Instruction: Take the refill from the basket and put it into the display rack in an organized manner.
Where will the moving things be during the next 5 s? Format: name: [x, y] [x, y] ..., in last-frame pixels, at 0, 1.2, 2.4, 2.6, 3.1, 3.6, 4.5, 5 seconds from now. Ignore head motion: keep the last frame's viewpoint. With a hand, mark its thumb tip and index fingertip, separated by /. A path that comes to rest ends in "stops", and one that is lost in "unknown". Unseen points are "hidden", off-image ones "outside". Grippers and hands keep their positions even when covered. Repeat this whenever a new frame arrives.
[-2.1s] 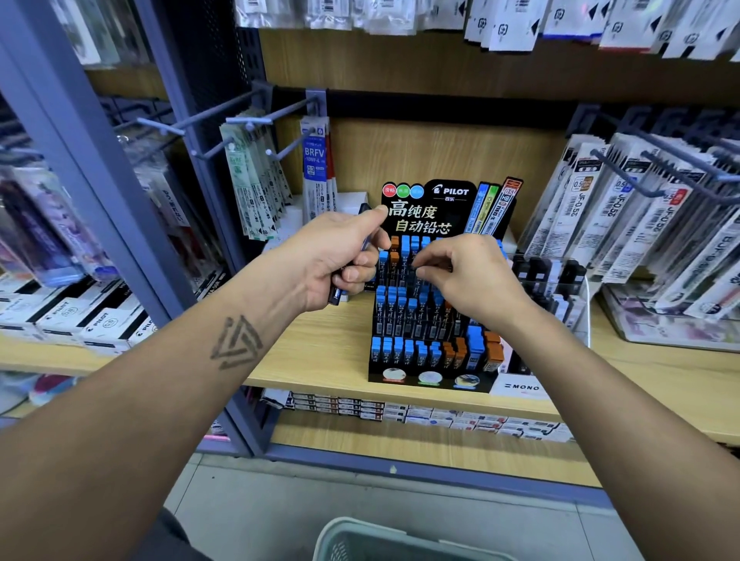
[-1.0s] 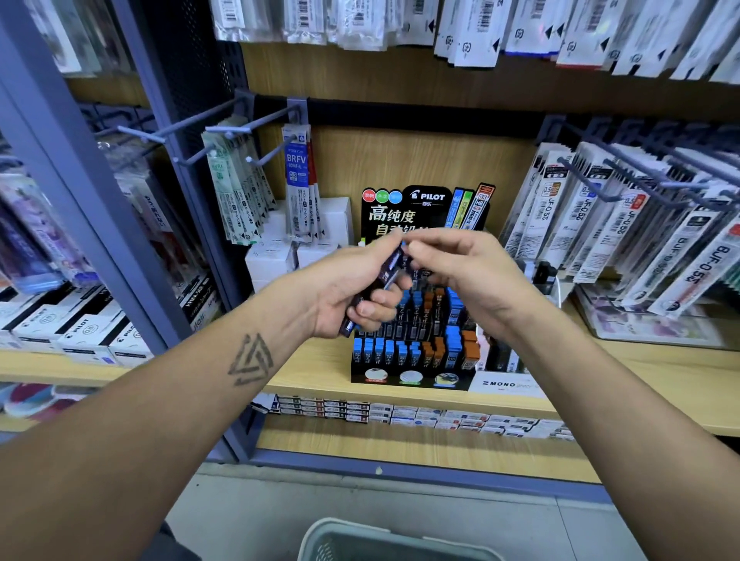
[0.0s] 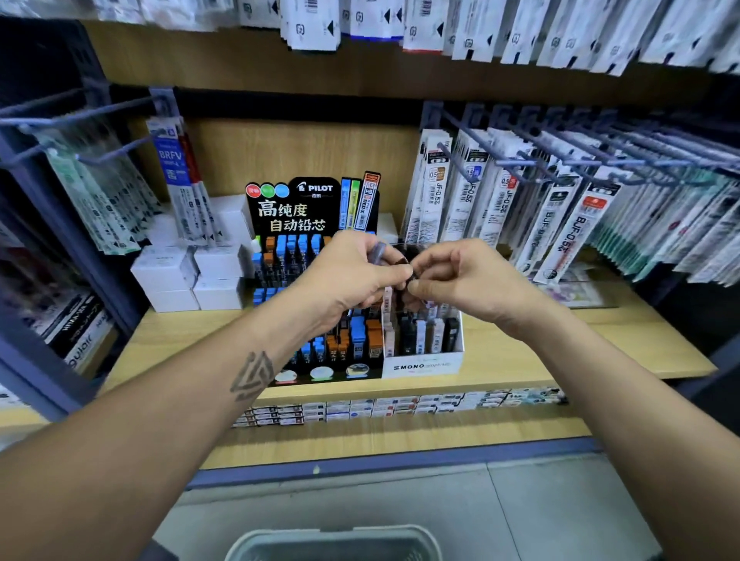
black lead refill case: [409, 278] [454, 335] stops
blue-capped lead refill tube: [377, 253] [387, 301] [398, 288] [369, 279] [325, 282] [294, 255] [314, 254] hidden
black lead refill case: hidden [373, 324] hidden hidden [236, 287] [206, 287] [222, 289] [273, 277]
left hand: [403, 272]/[399, 266] [423, 282]/[422, 279] [399, 276]/[389, 283] [381, 259]/[363, 265] [278, 224]/[270, 230] [244, 227]/[235, 231] [260, 237]/[253, 237] [279, 183]/[323, 249]
right hand: [412, 288]/[405, 277] [464, 325]/[454, 321] [406, 303]/[406, 290] [372, 291]/[375, 267] [319, 271]/[320, 264] [308, 235]/[305, 228] [323, 229]/[319, 227] [298, 252]/[291, 239]

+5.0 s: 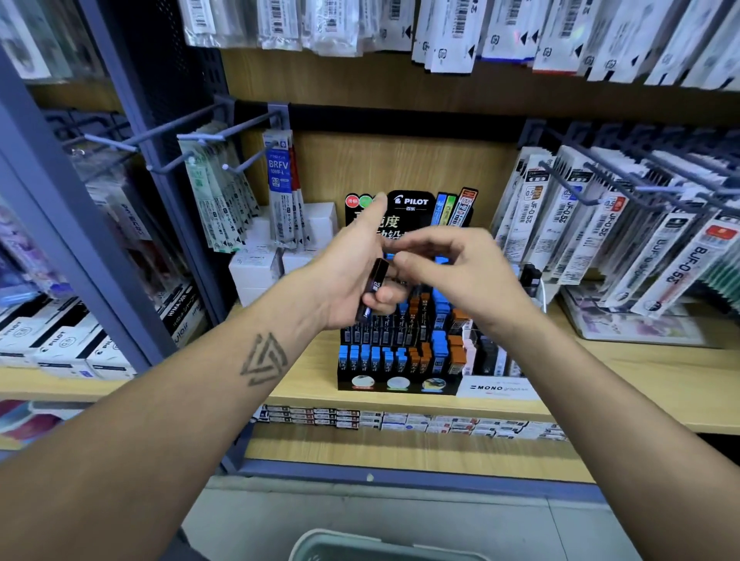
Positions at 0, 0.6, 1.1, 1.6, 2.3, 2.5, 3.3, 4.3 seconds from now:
black lead refill case: [373, 286] [491, 281] [552, 286] [574, 305] [551, 334] [551, 350] [545, 353] hidden
left hand: [390, 196]/[423, 262] [489, 292]/[489, 292] [539, 300]/[530, 298] [493, 321]/[508, 326] [479, 287]/[493, 294] [481, 290]/[498, 296] [483, 292]/[497, 300] outside
right hand: [402, 263]/[396, 250] [501, 272]/[504, 263] [567, 284]/[570, 269] [584, 298]/[589, 289] [557, 316]/[549, 310] [556, 338]/[548, 335] [550, 347]/[539, 344] outside

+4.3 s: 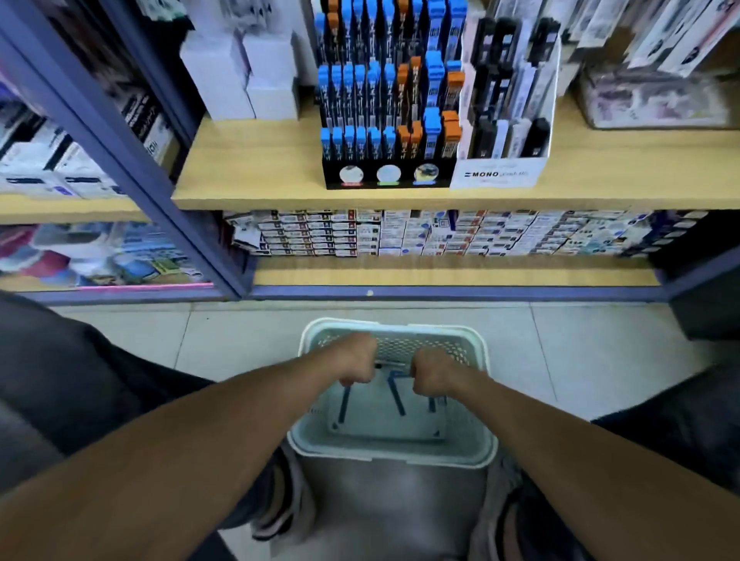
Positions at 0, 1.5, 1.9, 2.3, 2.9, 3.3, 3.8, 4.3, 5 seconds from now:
translucent grey lead refill case: hidden [384, 366] [384, 366] [387, 367] [392, 369] [407, 389] [405, 370] [393, 376] [379, 368]
bunch of lead refill tubes: [393, 391] [393, 391] [380, 396] [376, 398] [383, 414] [395, 410] [388, 396] [384, 398] [376, 401]
left hand: [355, 372]/[358, 376] [356, 394]/[356, 359] [353, 391]/[354, 368] [370, 396]/[367, 383] [358, 403]/[347, 391] [384, 411]/[366, 400] [375, 415]/[360, 383] [378, 391]/[381, 395] [394, 370]/[393, 386]
right hand: [421, 380]/[423, 383] [408, 391]/[408, 365] [389, 393]/[392, 371] [379, 389]/[381, 375] [396, 390]/[403, 388] [408, 402]/[415, 389] [407, 393]/[406, 372] [395, 392]/[395, 395] [386, 397]/[377, 384]

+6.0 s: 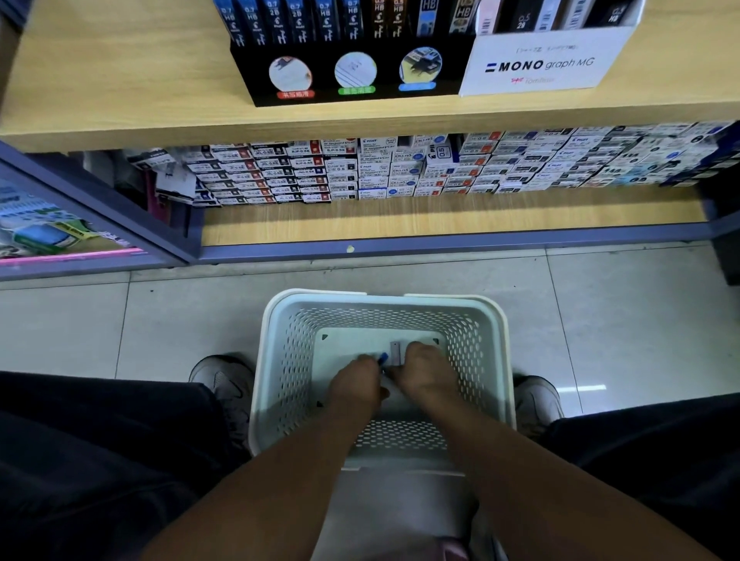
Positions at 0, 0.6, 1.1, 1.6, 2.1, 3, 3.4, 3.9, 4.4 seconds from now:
translucent grey lead refill case: [395, 352] [398, 355] [453, 159] outside outside hidden hidden hidden hidden
blue-capped lead refill tube: hidden hidden [381, 260] outside outside outside outside outside outside
wide blue-capped lead refill case: hidden [378, 360] [388, 201] outside outside outside outside outside hidden
bunch of lead refill tubes: [380, 364] [369, 383] [357, 246] outside outside outside outside outside outside
left hand: [383, 389]/[370, 366] [376, 368]/[365, 387] [397, 211]/[382, 232] outside outside outside outside outside outside
right hand: [386, 362]/[407, 357] [405, 362]/[404, 377] [477, 177]/[468, 190] outside outside outside outside outside outside

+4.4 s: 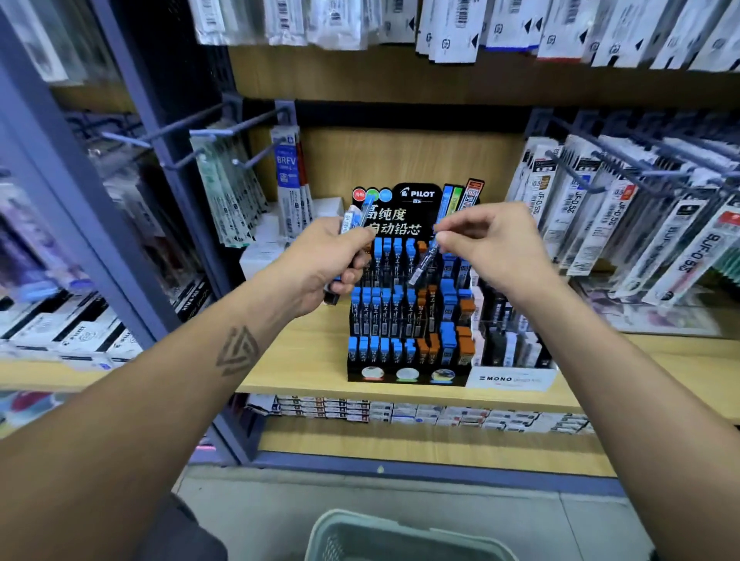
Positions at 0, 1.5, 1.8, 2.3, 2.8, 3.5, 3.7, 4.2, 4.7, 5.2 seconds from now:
blue-capped lead refill tube: [423, 265] [385, 253] [382, 254] [391, 256] hidden hidden hidden hidden hidden hidden
blue-capped lead refill tube: [364, 212] [357, 199] [355, 198] [370, 217] [405, 247] [393, 265] [390, 253] [387, 256] hidden hidden
wide blue-capped lead refill case: [349, 221] [342, 212] [341, 210] [354, 226] [363, 238] [328, 218] [334, 217] [340, 221] [398, 256] [444, 262]
translucent grey lead refill case: hidden hidden hidden hidden [372, 238] [336, 218] [341, 217] [347, 221] [380, 231] [420, 244]
bunch of lead refill tubes: [339, 272] [334, 265] [332, 265] [338, 285] [342, 288] [323, 269] [330, 264] [333, 268] [366, 298] [392, 282]
left hand: [370, 235]/[357, 242] [362, 224]/[355, 231] [362, 223]/[355, 229] [377, 245]/[371, 249] [389, 256]/[388, 264] [353, 231]/[356, 241] [356, 230]/[358, 240] [361, 235]/[363, 245] [426, 278]/[417, 279] [439, 261]/[439, 271]
right hand: [441, 236]/[437, 228] [400, 224]/[390, 220] [391, 237]/[382, 232] [399, 225]/[391, 213] [421, 241]/[416, 226] [400, 241]/[398, 233] [397, 232]/[396, 228] [390, 244]/[385, 243] [412, 250]/[410, 235] [469, 251]/[467, 238]

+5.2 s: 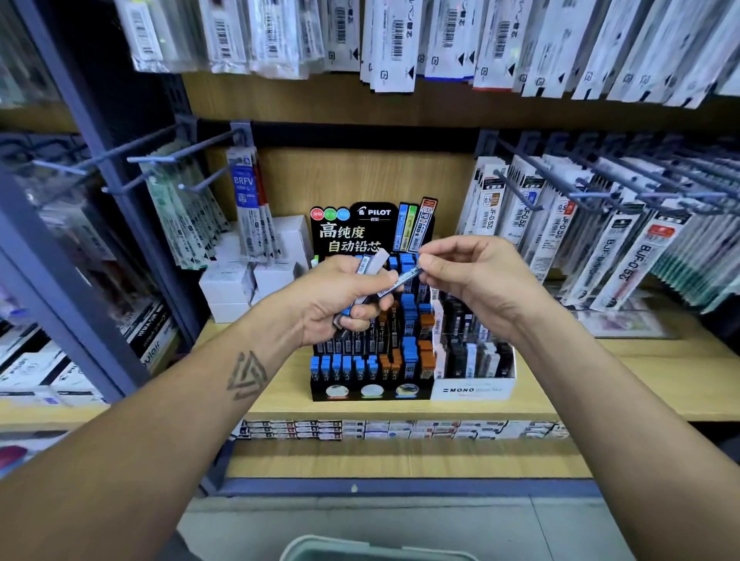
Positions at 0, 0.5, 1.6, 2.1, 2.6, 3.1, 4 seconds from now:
wide blue-capped lead refill case: [401, 280] [401, 243] [403, 260] hidden hidden hidden hidden
translucent grey lead refill case: [377, 263] [319, 233] [327, 237] [381, 264] [392, 261] [391, 270] [507, 275]
bunch of lead refill tubes: [350, 301] [304, 274] [314, 281] [351, 293] [335, 283] [338, 257] [457, 285]
left hand: [396, 279]/[396, 289] [339, 249]/[344, 258] [344, 256]/[350, 265] [393, 287]/[396, 298] [376, 281]/[383, 288] [373, 271]/[380, 268] [486, 299]/[474, 301]
right hand: [424, 269]/[422, 256] [425, 233]/[421, 219] [404, 250]/[399, 249] [384, 266]/[377, 251] [410, 260]/[403, 242] [408, 275]/[407, 264] [508, 279]/[519, 262]

